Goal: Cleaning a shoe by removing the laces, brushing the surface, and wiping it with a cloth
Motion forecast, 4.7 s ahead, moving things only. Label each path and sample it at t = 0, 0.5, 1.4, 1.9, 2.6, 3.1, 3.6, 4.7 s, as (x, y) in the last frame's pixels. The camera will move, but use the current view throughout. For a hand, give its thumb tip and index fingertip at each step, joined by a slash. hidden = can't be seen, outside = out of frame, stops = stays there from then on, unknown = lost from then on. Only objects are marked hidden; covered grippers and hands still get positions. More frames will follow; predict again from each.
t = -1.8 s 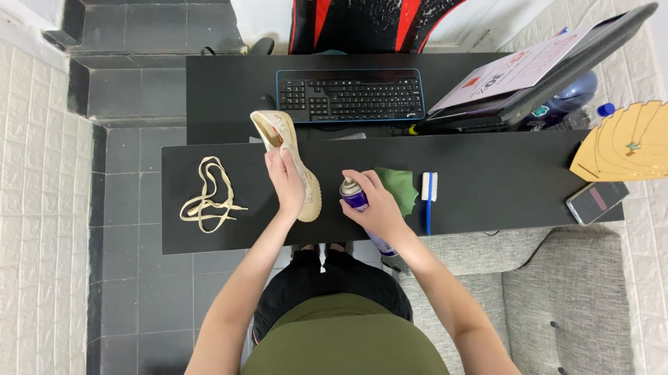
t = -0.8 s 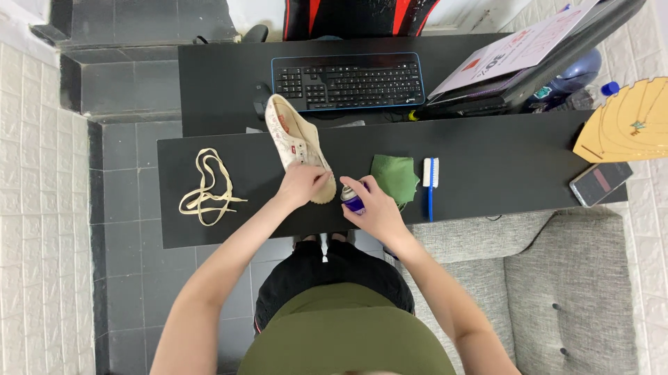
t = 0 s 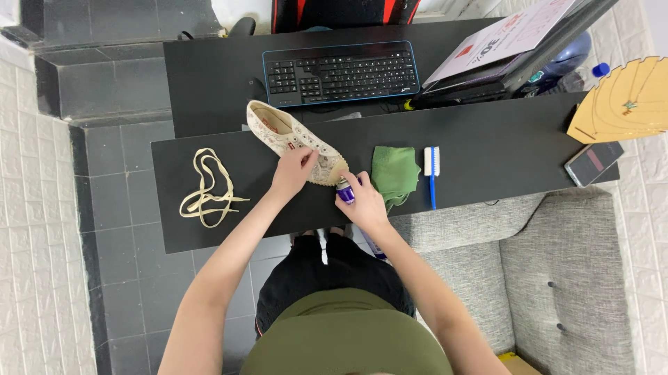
cream patterned shoe: (295, 144) (294, 143) (298, 142) (301, 142) (300, 143) (297, 161) stops
purple spray can: (361, 217) (366, 212) (394, 197) (492, 144) stops
green cloth: (396, 173) (396, 173) (396, 173) (396, 173) (396, 173) (380, 181) (375, 167) (378, 165)
left hand: (317, 153)/(307, 167) (318, 155)/(308, 168) (321, 146)/(313, 161) (322, 146)/(312, 157) (321, 184)/(319, 156) (337, 186)/(318, 172) (342, 180)/(337, 152) (339, 180)/(336, 151)
right hand: (338, 199)/(340, 174) (343, 192)/(346, 167) (383, 169)/(404, 143) (495, 133)/(560, 123) (499, 147)/(542, 151) (378, 172)/(401, 156) (365, 179)/(344, 152) (363, 174)/(354, 145)

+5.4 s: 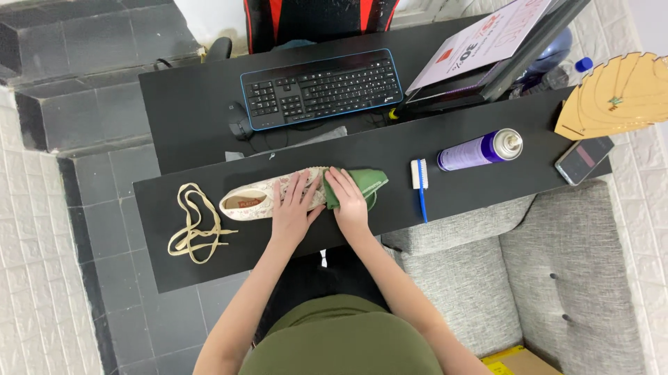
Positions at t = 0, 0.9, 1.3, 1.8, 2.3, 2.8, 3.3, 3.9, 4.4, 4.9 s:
green cloth: (357, 185) (371, 194) (359, 194) (357, 184) (367, 180) (355, 181) (357, 172) (360, 169) (359, 191) (354, 177)
right hand: (338, 192)/(325, 173) (358, 204)/(344, 185) (346, 205)/(333, 191) (343, 196)/(323, 181) (359, 198)/(340, 171) (344, 195)/(325, 168) (352, 182)/(325, 160) (350, 177)/(329, 163) (347, 205)/(327, 185) (343, 188)/(322, 168)

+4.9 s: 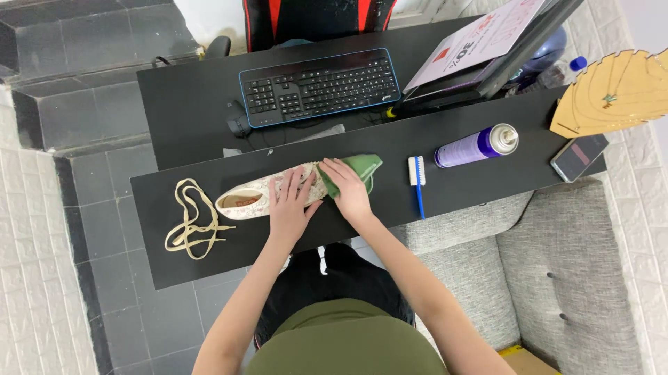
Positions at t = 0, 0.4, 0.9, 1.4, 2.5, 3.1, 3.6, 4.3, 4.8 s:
cream patterned shoe: (276, 192) (276, 191) (275, 192) (278, 188) (289, 160) (295, 171) (286, 175) stops
green cloth: (352, 174) (367, 196) (355, 160) (364, 194) (366, 199) (368, 187) (327, 159) (323, 153) (319, 194)
left hand: (323, 198)/(314, 173) (322, 199)/(314, 173) (321, 198)/(312, 172) (322, 204)/(318, 176) (309, 160)/(289, 148) (296, 157)/(291, 153) (283, 158)/(282, 158) stops
right hand: (341, 183)/(320, 163) (358, 209)/(337, 188) (344, 167)/(322, 153) (354, 212)/(335, 185) (360, 201)/(357, 180) (364, 190)/(359, 168) (323, 175)/(297, 152) (323, 168)/(296, 143) (333, 199)/(299, 185)

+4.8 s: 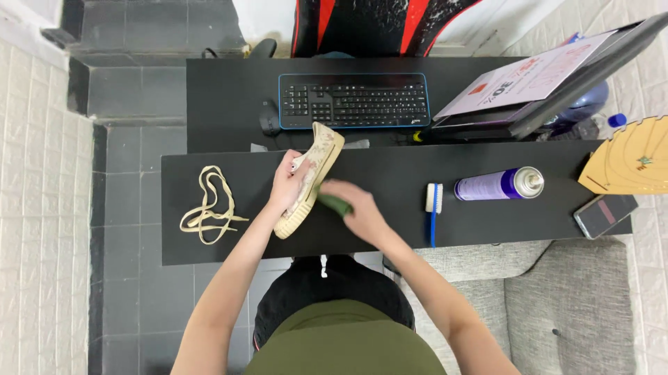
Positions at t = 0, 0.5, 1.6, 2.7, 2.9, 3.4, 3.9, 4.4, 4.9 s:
cream patterned shoe: (309, 180) (312, 182) (318, 183) (309, 181) (313, 183) (287, 190) (283, 189) (284, 185) (281, 183)
green cloth: (336, 202) (339, 204) (341, 207) (368, 216) (366, 212) (369, 206) (365, 190) (380, 194) (370, 202)
left hand: (310, 163)/(306, 163) (312, 163)/(309, 161) (318, 166)/(317, 164) (303, 165)/(300, 163) (315, 163)/(312, 160) (273, 174)/(277, 177) (301, 196)/(268, 184) (287, 171)/(283, 181) (259, 162)/(267, 168)
right hand: (348, 209)/(319, 189) (338, 223)/(317, 191) (330, 222)/(316, 213) (365, 223)/(349, 207) (367, 222)/(347, 201) (370, 219)/(347, 199) (360, 203)/(341, 174) (377, 208)/(358, 181) (372, 208)/(367, 184)

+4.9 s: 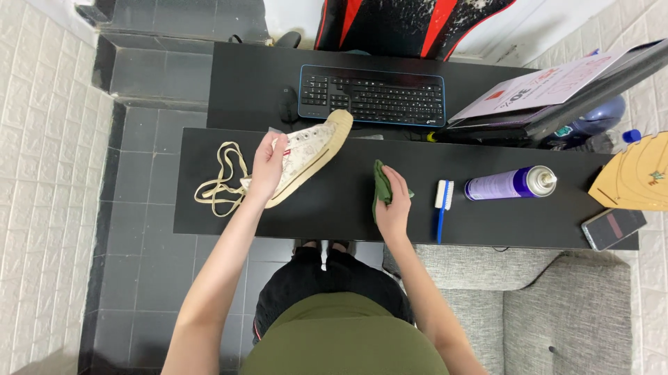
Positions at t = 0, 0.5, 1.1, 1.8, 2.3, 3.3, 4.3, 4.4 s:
cream patterned shoe: (300, 159) (243, 190) (228, 227) (222, 226) (231, 200) (306, 169) (328, 161) (329, 162)
green cloth: (384, 186) (372, 164) (359, 159) (318, 148) (367, 146) (363, 158) (358, 157) (357, 159)
left hand: (282, 136)/(288, 143) (215, 187)/(226, 192) (196, 230)/(208, 234) (187, 232)/(198, 234) (195, 206)/(206, 211) (308, 158)/(298, 166) (344, 140)/(343, 140) (346, 139)/(345, 140)
right hand: (385, 193)/(383, 168) (349, 180)/(346, 150) (341, 180)/(328, 154) (301, 171)/(285, 145) (350, 166)/(334, 139) (328, 198)/(326, 193) (360, 156)/(359, 133) (359, 160)/(354, 138)

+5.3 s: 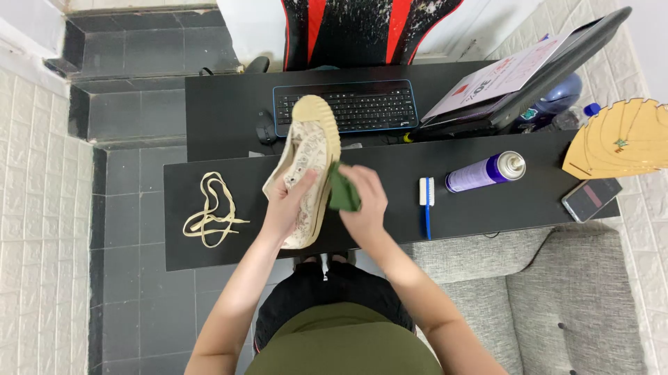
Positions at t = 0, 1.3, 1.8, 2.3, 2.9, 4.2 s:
cream patterned shoe: (306, 172) (314, 172) (323, 179) (306, 160) (315, 179) (304, 184)
green cloth: (342, 189) (356, 184) (353, 201) (375, 219) (416, 203) (360, 204)
left hand: (316, 165)/(318, 164) (325, 171)/(325, 165) (334, 164)/(333, 166) (316, 147)/(315, 145) (318, 196)/(318, 201) (322, 182)/(301, 173)
right hand: (347, 186)/(339, 169) (357, 184)/(351, 167) (354, 198)/(350, 184) (380, 202)/(382, 190) (438, 189)/(439, 185) (358, 204)/(348, 189)

